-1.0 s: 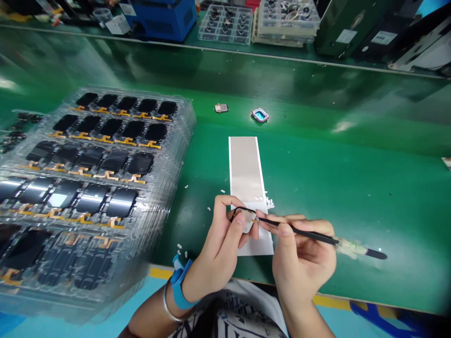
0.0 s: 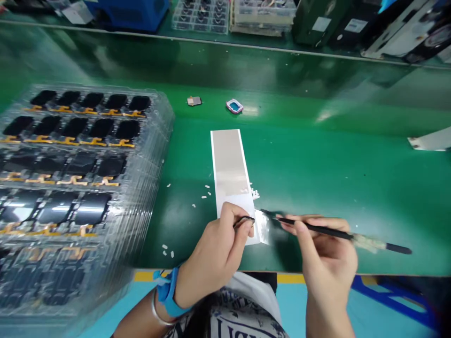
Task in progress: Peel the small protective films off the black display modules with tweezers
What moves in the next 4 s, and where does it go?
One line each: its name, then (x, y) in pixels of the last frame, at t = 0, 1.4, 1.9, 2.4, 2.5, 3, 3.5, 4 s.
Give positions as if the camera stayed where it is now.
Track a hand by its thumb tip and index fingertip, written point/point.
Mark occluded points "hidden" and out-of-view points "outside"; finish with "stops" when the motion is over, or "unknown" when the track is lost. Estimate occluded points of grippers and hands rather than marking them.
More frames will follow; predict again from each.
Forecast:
black tweezers with taped handle: (338, 234) (328, 225) (328, 225) (346, 229) (359, 234) (353, 266) (315, 249) (308, 238)
black display module: (243, 223) (266, 227) (266, 227) (263, 227) (253, 223) (241, 218) (235, 212) (234, 209)
left hand: (247, 221)/(248, 223) (269, 230)/(275, 227) (268, 229)/(273, 228) (266, 228)/(273, 225) (263, 224)/(269, 221) (247, 219)/(260, 209) (238, 213)/(251, 187) (237, 214)/(248, 185)
right hand: (295, 221)/(307, 221) (290, 215)/(288, 216) (290, 214)/(288, 215) (310, 216)/(321, 221) (320, 220)/(335, 225) (294, 237)/(320, 246) (265, 227)/(282, 233) (266, 219)/(278, 224)

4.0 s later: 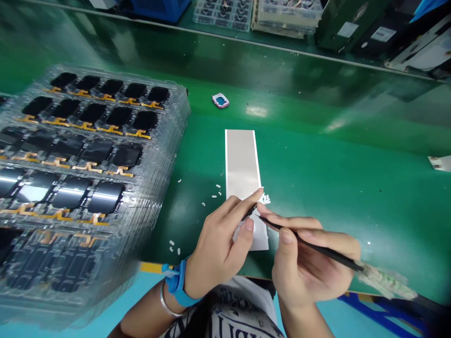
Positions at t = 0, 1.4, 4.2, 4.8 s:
black tweezers with taped handle: (335, 255) (338, 249) hidden (296, 109)
black display module: (248, 213) (250, 212) (254, 221) (265, 114)
left hand: (251, 219)/(264, 190) (252, 218)/(262, 187) (248, 213)/(259, 205) (244, 248)/(244, 222)

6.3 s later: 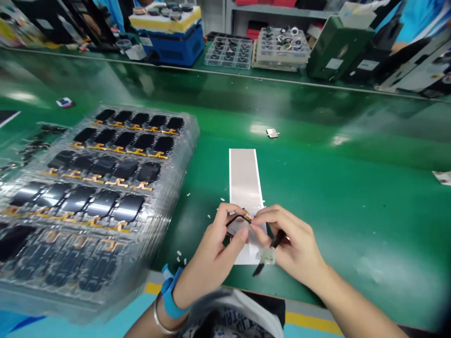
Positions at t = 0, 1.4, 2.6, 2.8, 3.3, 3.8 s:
black tweezers with taped handle: (273, 247) (241, 196) (272, 217) (272, 219) (268, 208) (302, 202)
black display module: (238, 223) (240, 251) (231, 228) (232, 228) (234, 229) (255, 233)
left hand: (244, 226)/(244, 223) (253, 248)/(254, 253) (235, 222)/(235, 225) (235, 222)/(235, 225) (239, 225)/(237, 226) (257, 238)/(261, 240)
right hand: (255, 228)/(254, 227) (228, 200)/(235, 208) (242, 222)/(244, 230) (242, 222)/(244, 232) (254, 213)/(251, 223) (278, 203)/(280, 201)

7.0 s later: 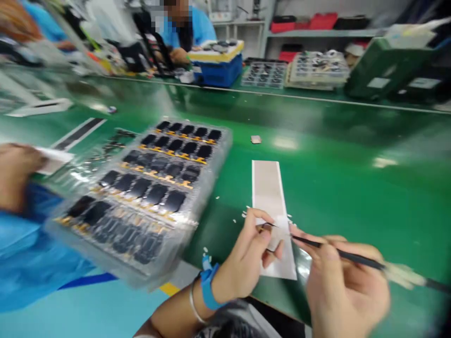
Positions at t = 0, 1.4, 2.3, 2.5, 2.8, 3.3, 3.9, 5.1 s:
black tweezers with taped handle: (359, 260) (349, 263) (345, 261) (418, 284) (390, 288) (389, 289) (388, 286) (396, 301)
black display module: (266, 230) (272, 238) (270, 237) (271, 240) (301, 268) (310, 279) (311, 279) (312, 246)
left hand: (271, 226)/(273, 228) (271, 228)/(275, 231) (272, 230)/(272, 235) (280, 239)/(272, 237) (303, 274)/(308, 272) (308, 280)/(320, 276) (303, 275)/(318, 275) (311, 255)/(318, 248)
right hand: (323, 248)/(336, 244) (317, 247)/(327, 251) (315, 245)/(323, 248) (368, 260)/(387, 268) (341, 267)/(353, 270) (335, 265)/(336, 265) (338, 262)/(347, 266) (340, 273)/(331, 274)

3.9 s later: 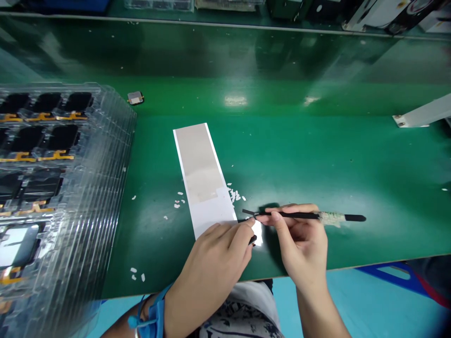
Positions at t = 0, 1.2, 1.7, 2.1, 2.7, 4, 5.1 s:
black tweezers with taped handle: (309, 215) (315, 224) (315, 228) (325, 232) (384, 293) (303, 250) (299, 249)
black display module: (252, 239) (246, 205) (245, 203) (245, 204) (233, 217) (230, 210) (229, 211)
left hand: (245, 238)/(257, 232) (249, 216)/(254, 207) (250, 216)/(255, 205) (249, 215)/(254, 203) (249, 226)/(263, 221) (219, 221)/(234, 191) (219, 220)/(237, 191)
right hand: (272, 212)/(280, 211) (275, 220)/(269, 223) (277, 223)/(275, 223) (282, 226)/(290, 227) (312, 255)/(357, 277) (247, 231)/(262, 237) (247, 231)/(263, 235)

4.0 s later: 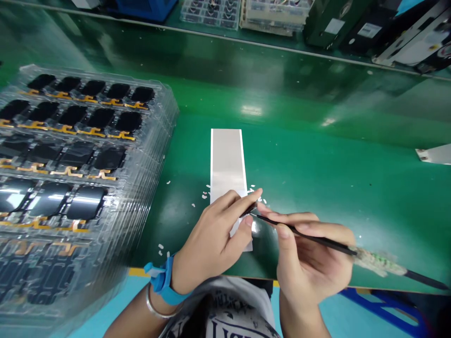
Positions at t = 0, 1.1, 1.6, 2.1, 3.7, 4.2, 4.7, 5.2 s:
black tweezers with taped handle: (338, 247) (332, 246) (329, 247) (336, 244) hidden (270, 230) (256, 239) (250, 241)
black display module: (248, 210) (247, 211) (247, 210) (247, 214) (250, 102) stops
black display module: hidden hidden hidden hidden outside (226, 214) (224, 215) (223, 219)
left hand: (251, 214)/(264, 191) (250, 214)/(267, 192) (249, 215)/(265, 192) (253, 216)/(267, 195) outside (226, 213)/(219, 212) (232, 211)/(234, 210) (232, 214)/(234, 215)

